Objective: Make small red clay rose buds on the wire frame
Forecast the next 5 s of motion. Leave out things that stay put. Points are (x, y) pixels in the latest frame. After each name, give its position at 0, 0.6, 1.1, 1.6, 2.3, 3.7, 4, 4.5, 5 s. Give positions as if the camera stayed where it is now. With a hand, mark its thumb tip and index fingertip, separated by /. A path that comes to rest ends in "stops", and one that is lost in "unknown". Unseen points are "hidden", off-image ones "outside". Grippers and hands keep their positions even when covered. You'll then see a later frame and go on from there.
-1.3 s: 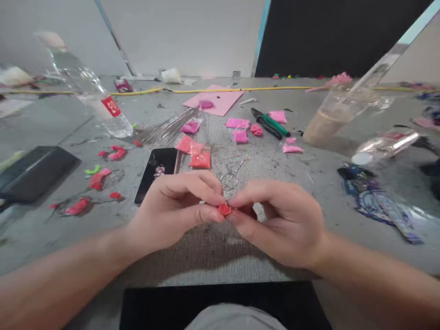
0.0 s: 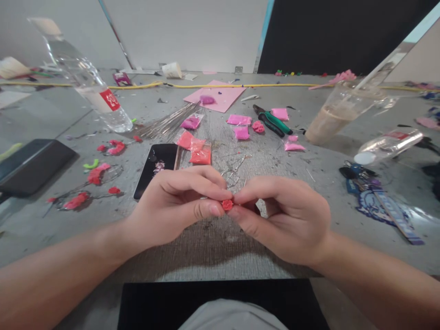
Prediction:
red clay rose bud: (228, 204) (223, 210) (226, 214) (221, 211) stops
left hand: (224, 212)/(234, 203) (229, 220)/(242, 204) (225, 210)/(241, 213) (219, 207)/(225, 208) (210, 186)/(211, 183) (225, 193)/(223, 194) (226, 184)/(224, 182) (225, 184)/(224, 183) (226, 191)/(225, 192)
right hand: (228, 211)/(234, 212) (222, 218)/(240, 215) (246, 168)/(249, 176) (240, 162)/(243, 171) (238, 164)/(244, 174) (245, 174)/(252, 187) (230, 178)/(230, 179) (227, 184)/(224, 184) (239, 182)/(242, 188)

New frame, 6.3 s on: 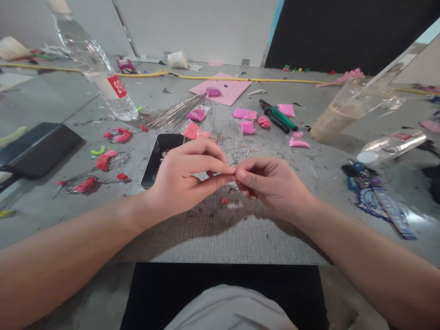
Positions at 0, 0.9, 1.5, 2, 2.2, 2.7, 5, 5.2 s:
red clay rose bud: (225, 201) (225, 201) (225, 201) (225, 201) (225, 201) (225, 201) (227, 200) (231, 190)
red clay petal: (235, 171) (234, 169) (235, 173) (231, 188) (230, 185) (230, 181) (241, 174) (244, 169)
left hand: (234, 176)/(235, 177) (233, 178)/(228, 171) (232, 168)/(229, 171) (233, 188)/(231, 196) (232, 184)/(230, 192) (230, 183)/(227, 188) (226, 199)/(234, 204) (227, 188)/(236, 194)
right hand: (233, 173)/(236, 181) (233, 170)/(238, 178) (233, 174)/(237, 178) (228, 193)/(237, 194) (231, 190)/(234, 191) (237, 185)/(229, 190) (238, 177)/(244, 176) (242, 171)/(247, 172)

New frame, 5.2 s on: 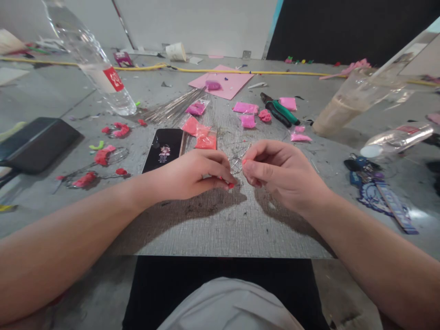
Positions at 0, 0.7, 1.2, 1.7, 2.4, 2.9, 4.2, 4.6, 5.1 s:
red clay rose bud: (231, 185) (232, 169) (234, 173) (232, 176) (231, 175) (234, 183) (237, 195) (238, 196) (241, 186)
red clay petal: (244, 162) (254, 163) (249, 175) (244, 180) (243, 182) (241, 193) hidden hidden hidden
left hand: (227, 183)/(235, 188) (235, 175)/(239, 171) (234, 184)/(236, 173) (234, 192)/(233, 177) (232, 181)/(242, 171) (234, 189)/(241, 184) (239, 203)/(249, 198) (237, 207)/(248, 197) (239, 204)/(255, 191)
right hand: (241, 165)/(247, 166) (249, 167)/(255, 168) (244, 178)/(248, 182) (240, 185)/(244, 189) (242, 186)/(247, 198) (240, 195)/(246, 205) (240, 202)/(247, 213) (241, 201)/(247, 213) (241, 191)/(250, 206)

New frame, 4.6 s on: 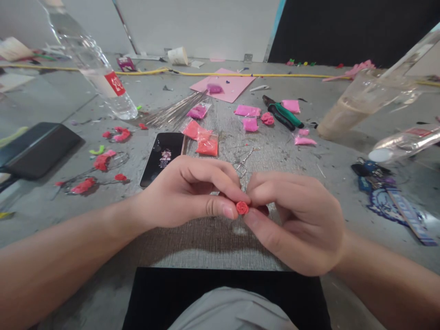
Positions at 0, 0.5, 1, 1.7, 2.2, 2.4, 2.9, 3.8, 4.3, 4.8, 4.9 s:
red clay rose bud: (242, 208) (244, 198) (244, 196) (242, 201) (240, 209) (240, 207) (237, 203) (229, 193) (228, 199) stops
left hand: (241, 221)/(252, 211) (243, 216)/(261, 205) (241, 205)/(270, 200) (240, 208)/(274, 202) (240, 218)/(270, 215) (238, 218)/(274, 212) (235, 207)/(276, 205) (226, 189)/(234, 198) (218, 183)/(231, 189) (221, 185)/(228, 188) (220, 182)/(226, 188)
right hand: (245, 213)/(251, 227) (244, 202)/(255, 219) (240, 208)/(253, 219) (239, 207)/(258, 218) (243, 217)/(256, 228) (243, 214)/(259, 225) (243, 206)/(256, 217) (257, 170)/(264, 190) (252, 167)/(262, 186) (249, 169)/(259, 186) (245, 171)/(252, 185)

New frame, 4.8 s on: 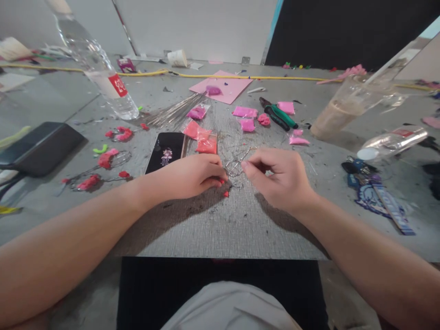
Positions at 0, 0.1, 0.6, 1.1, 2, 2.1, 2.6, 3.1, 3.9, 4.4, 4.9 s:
small red clay lump: (221, 182) (221, 183) (217, 167) (228, 178) (223, 175) (222, 175) hidden hidden (209, 192) hidden hidden
left hand: (220, 182)/(226, 185) (219, 179)/(224, 184) (213, 169)/(222, 172) (227, 179)/(229, 179) (227, 184)/(229, 185) (223, 180)/(228, 180) (219, 179)/(216, 182) (226, 172)/(227, 170) (234, 178)/(231, 186) (232, 179)/(227, 186) (228, 183)/(225, 191)
right hand: (246, 165)/(255, 181) (243, 168)/(248, 180) (236, 183)/(235, 185) (233, 182)/(234, 184) (250, 171)/(254, 180) (246, 165)/(252, 179) (233, 179)/(238, 185) (231, 177)/(236, 181) (237, 184)/(221, 180) (232, 181)/(229, 180) (230, 185)/(232, 185)

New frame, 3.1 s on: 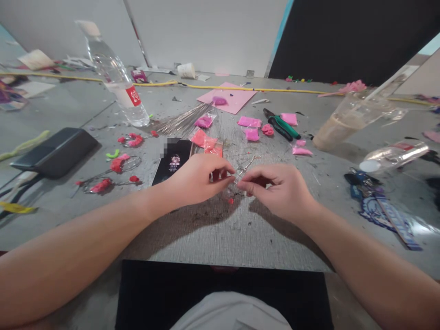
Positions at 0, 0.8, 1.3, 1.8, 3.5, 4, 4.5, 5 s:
red clay rose bud: (230, 201) (230, 201) (230, 201) hidden hidden (242, 177) (243, 180) (244, 182)
red clay petal: (238, 182) (235, 185) (237, 186) (237, 188) (255, 170) (274, 182) (265, 185) (250, 187)
left hand: (232, 179)/(232, 178) (240, 187)/(237, 194) (238, 187)/(233, 193) (234, 191)/(231, 199) unknown
right hand: (237, 185)/(241, 189) (243, 192)/(230, 188) (239, 189)/(236, 188) (236, 193)/(239, 193) (256, 169)/(261, 181) (272, 180)/(263, 195) (263, 184)/(256, 197) (249, 191)/(250, 202)

